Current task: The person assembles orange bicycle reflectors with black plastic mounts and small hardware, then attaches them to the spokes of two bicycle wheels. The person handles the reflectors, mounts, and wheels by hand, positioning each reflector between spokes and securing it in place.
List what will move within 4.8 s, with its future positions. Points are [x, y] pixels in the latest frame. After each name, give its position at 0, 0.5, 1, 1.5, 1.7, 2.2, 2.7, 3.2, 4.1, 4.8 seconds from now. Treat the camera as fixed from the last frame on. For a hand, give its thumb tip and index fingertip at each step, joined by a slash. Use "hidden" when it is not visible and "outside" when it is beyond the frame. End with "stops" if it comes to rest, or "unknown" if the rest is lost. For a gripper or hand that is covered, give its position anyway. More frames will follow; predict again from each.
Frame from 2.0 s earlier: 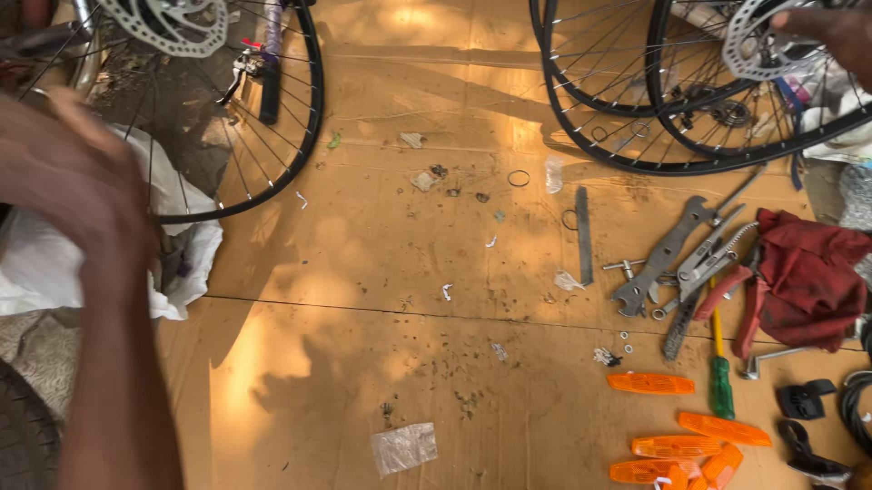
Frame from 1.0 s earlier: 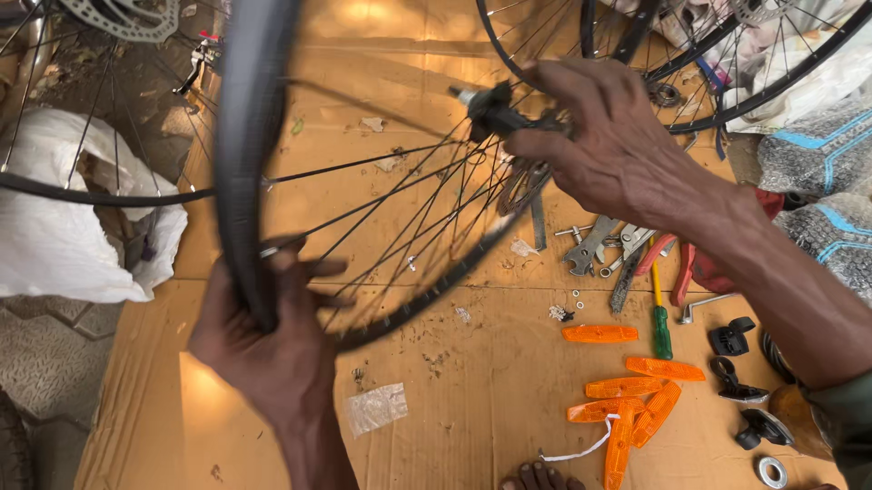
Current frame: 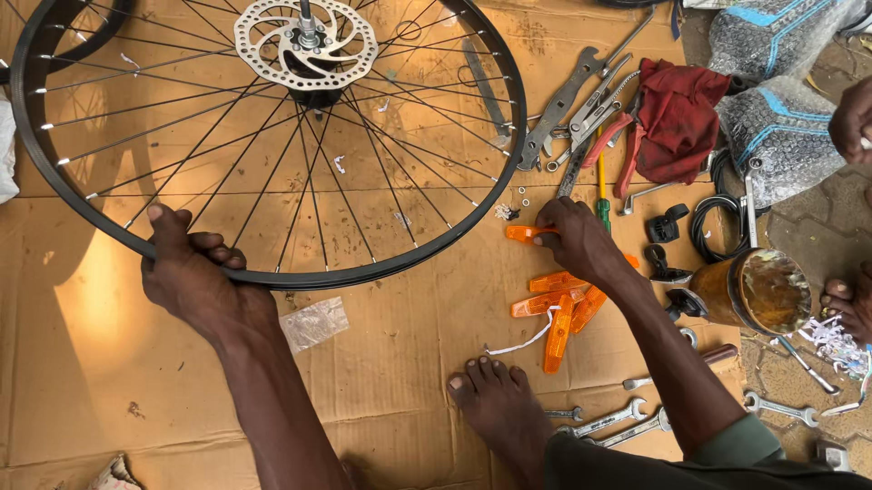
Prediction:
black bicycle wheel with disc rotor: [308, 61] [316, 69] [320, 86] [318, 89] [323, 89] [323, 89] [323, 89] [327, 89] [336, 86] [334, 87]
orange spoke reflector: [531, 234] [528, 184] [540, 197] [536, 214] [474, 209] [413, 206] [411, 209] [476, 179] [441, 207] [403, 205]
left hand: [155, 211]/[187, 222] [182, 230]/[193, 242] [209, 262]/[226, 270] [284, 247]/[235, 260] [439, 230]/[415, 209] [397, 215]/[403, 211] [379, 215]/[402, 218] [287, 269]/[207, 294] [199, 260]/[189, 264] [197, 260]/[169, 258]
right hand: [540, 238]/[542, 221] [503, 220]/[508, 206] [511, 226]/[518, 216] [531, 203]/[531, 204] [485, 191]/[477, 194] [475, 177]/[468, 167] [446, 210]/[436, 195] [476, 179]/[479, 171] [460, 221]/[453, 202] [444, 218]/[435, 206]

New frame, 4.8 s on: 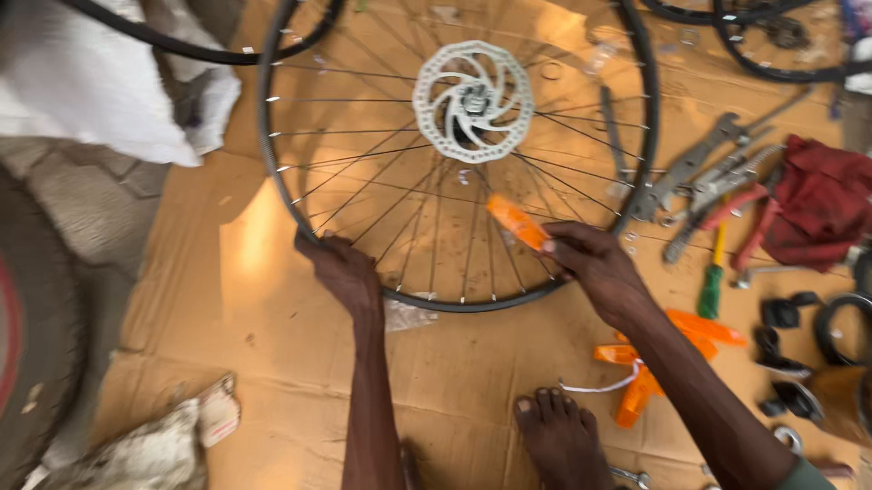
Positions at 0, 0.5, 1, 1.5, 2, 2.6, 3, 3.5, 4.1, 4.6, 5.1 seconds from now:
orange spoke reflector: [519, 223] [551, 201] [549, 257] [539, 188] [482, 224] [491, 239] [490, 242] stops
left hand: [327, 231]/[305, 223] [493, 233]/[477, 209] [541, 245]/[537, 234] [481, 234]/[470, 225] [477, 224]/[479, 219] [477, 235]/[491, 232] [475, 237]/[492, 236] [478, 236]/[495, 235] [480, 234]/[499, 237] [500, 232]/[503, 231] [507, 234]/[502, 235]
right hand: [548, 246]/[540, 233] [565, 227]/[560, 215] [546, 230]/[547, 217] [555, 216]/[550, 211] [513, 213]/[501, 209] [519, 233]/[517, 226] [514, 221]/[500, 220] [498, 242]/[496, 235] [493, 233]/[485, 228] [491, 237]/[479, 225] [488, 240]/[490, 228]

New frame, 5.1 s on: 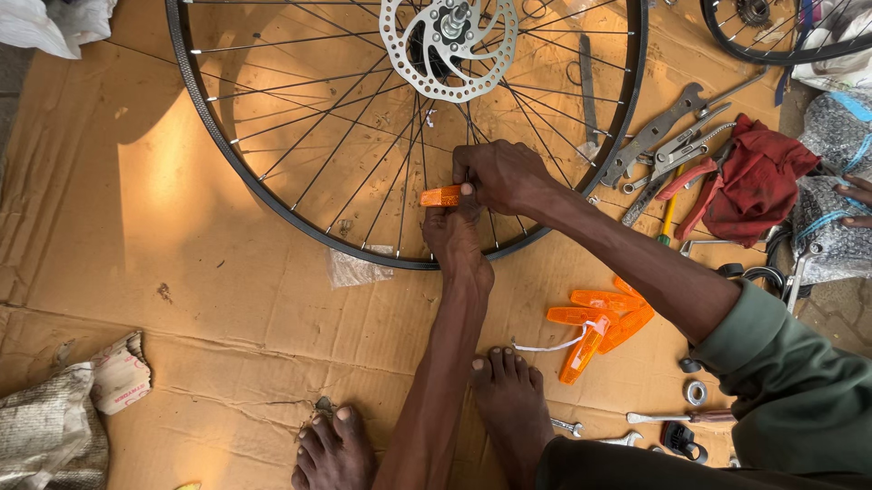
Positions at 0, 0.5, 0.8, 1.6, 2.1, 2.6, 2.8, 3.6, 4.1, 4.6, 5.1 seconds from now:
black bicycle wheel with disc rotor: [447, 41] [447, 41] [447, 42] [436, 51] [429, 51] [427, 62] [434, 31] [444, 25] stops
orange spoke reflector: [447, 196] [459, 195] [465, 222] [240, 28] hidden hidden hidden outside hidden hidden hidden
orange spoke reflector: [602, 298] [602, 298] [602, 298] [602, 298] [602, 298] [613, 300] [615, 279] [490, 179] [507, 166] [504, 173] [494, 151]
left hand: [470, 187]/[463, 188] [379, 201]/[353, 210] [292, 199]/[256, 230] [263, 127]/[231, 137] [275, 164]/[278, 175] [263, 148]/[250, 155] [258, 129]/[221, 143] [438, 168]/[420, 154] [433, 183]/[388, 159] [474, 186]/[471, 165] [418, 165]/[398, 152]
right hand: [452, 192]/[456, 179] [451, 282]/[454, 162] [450, 277]/[455, 197] [568, 233]/[578, 226] [644, 247]/[639, 239] [598, 307]/[603, 281] [597, 281]/[607, 268] [507, 198]/[497, 186] [520, 192]/[511, 178] [510, 184]/[498, 172] [497, 176]/[485, 165]

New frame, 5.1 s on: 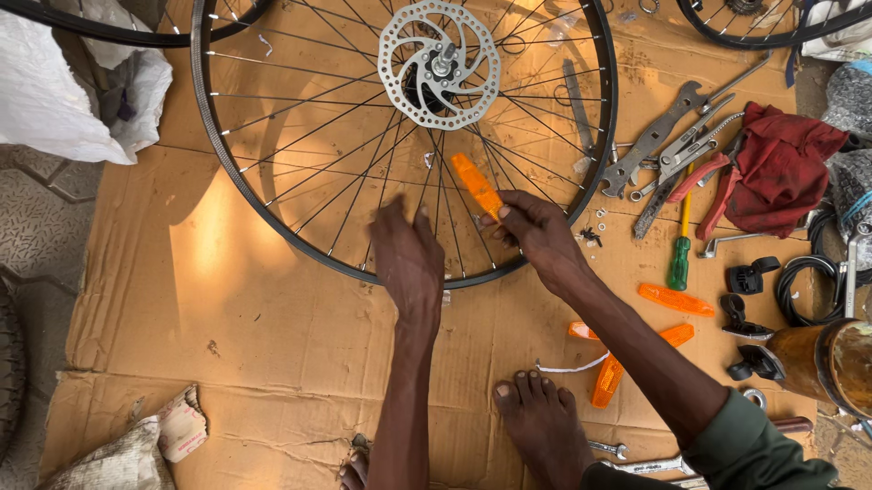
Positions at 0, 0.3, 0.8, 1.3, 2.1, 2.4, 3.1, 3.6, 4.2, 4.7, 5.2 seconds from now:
orange spoke reflector: [478, 186] [427, 184] [444, 194] [434, 220] [428, 227] stops
left hand: [420, 206]/[402, 197] [420, 200]/[424, 194] [433, 195]/[438, 192] [420, 204]/[437, 209] [410, 210]/[440, 211] [410, 210]/[441, 211] [446, 210]/[445, 211] [447, 205]/[447, 212] [427, 200]/[447, 209] [450, 208]/[449, 213] [421, 225]/[432, 233]
right hand: [498, 205]/[487, 195] [455, 189]/[442, 184] [471, 194]/[461, 192] [478, 200]/[470, 187] [437, 220]/[436, 214] [438, 226]/[440, 213] [448, 217]/[442, 215] [443, 217]/[451, 215] [446, 219]/[444, 216] [447, 215]/[452, 214] [454, 257]/[441, 207]

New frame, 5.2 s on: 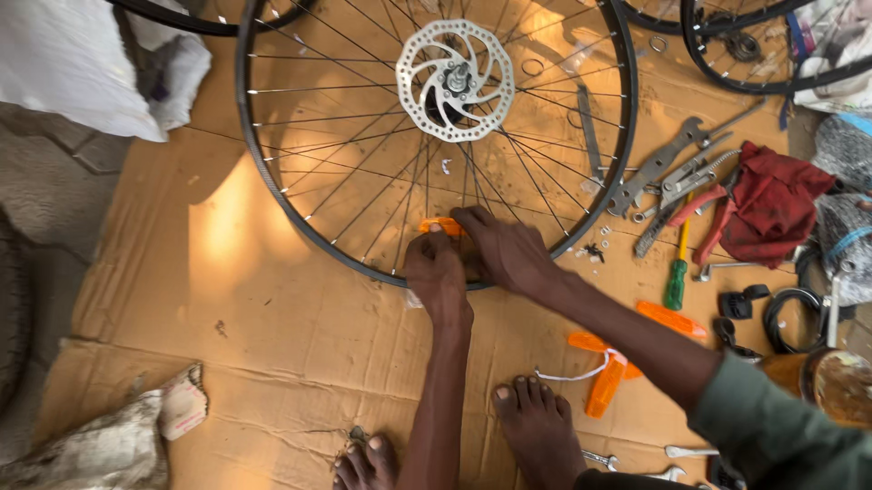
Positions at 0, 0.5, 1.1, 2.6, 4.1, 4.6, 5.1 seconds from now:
black bicycle wheel with disc rotor: [452, 87] [452, 91] [470, 75] outside [411, 118] stops
black bicycle wheel with disc rotor: [783, 37] [783, 37] [783, 37] [783, 37] hidden [842, 24] outside
orange spoke reflector: hidden outside outside outside hidden [70, 118] [70, 118]
orange spoke reflector: [444, 226] [448, 250] [481, 231] hidden hidden hidden hidden
left hand: [433, 227]/[442, 236] [341, 227]/[299, 238] [337, 183]/[325, 182] outside unknown
right hand: [462, 261]/[454, 211] [460, 297]/[453, 236] [563, 214]/[601, 182] [496, 252]/[487, 241] unknown

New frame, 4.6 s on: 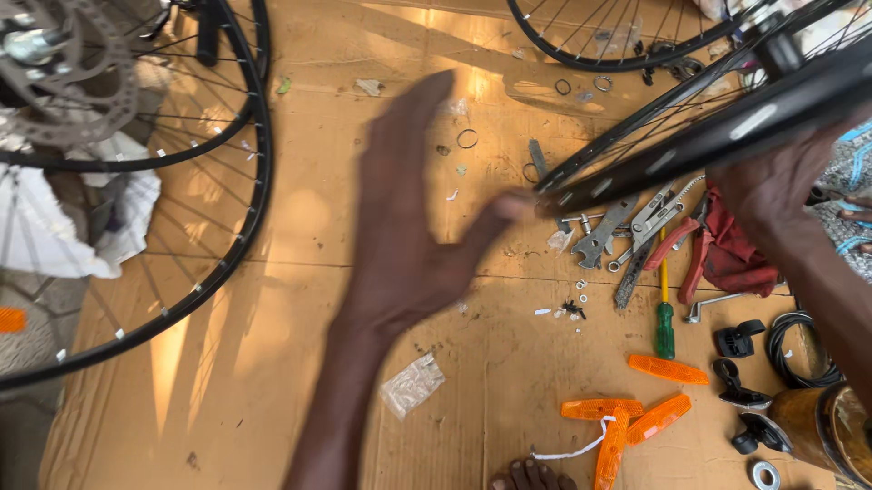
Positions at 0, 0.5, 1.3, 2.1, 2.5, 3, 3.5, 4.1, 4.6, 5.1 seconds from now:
black bicycle wheel with disc rotor: [763, 68] hidden [463, 178] [457, 175] [473, 213] [467, 215] [468, 221] [461, 223] [455, 182] [461, 195]
left hand: [534, 210]/[442, 91] [330, 203]/[300, 127] [379, 243]/[352, 230] [309, 260]/[311, 264] [320, 269]/[366, 272] [319, 281]/[369, 285] [321, 278]/[365, 281] [318, 277]/[360, 277] [336, 277]/[346, 284] [336, 277]/[340, 279]
right hand: [706, 135]/[751, 103] [577, 204]/[537, 213] [616, 269]/[617, 271] [626, 274]/[608, 275] [608, 320]/[606, 308] [569, 315]/[571, 308] [564, 304]/[572, 295] [731, 329]/[732, 335] [639, 361]/[627, 353] [598, 304]/[587, 285]

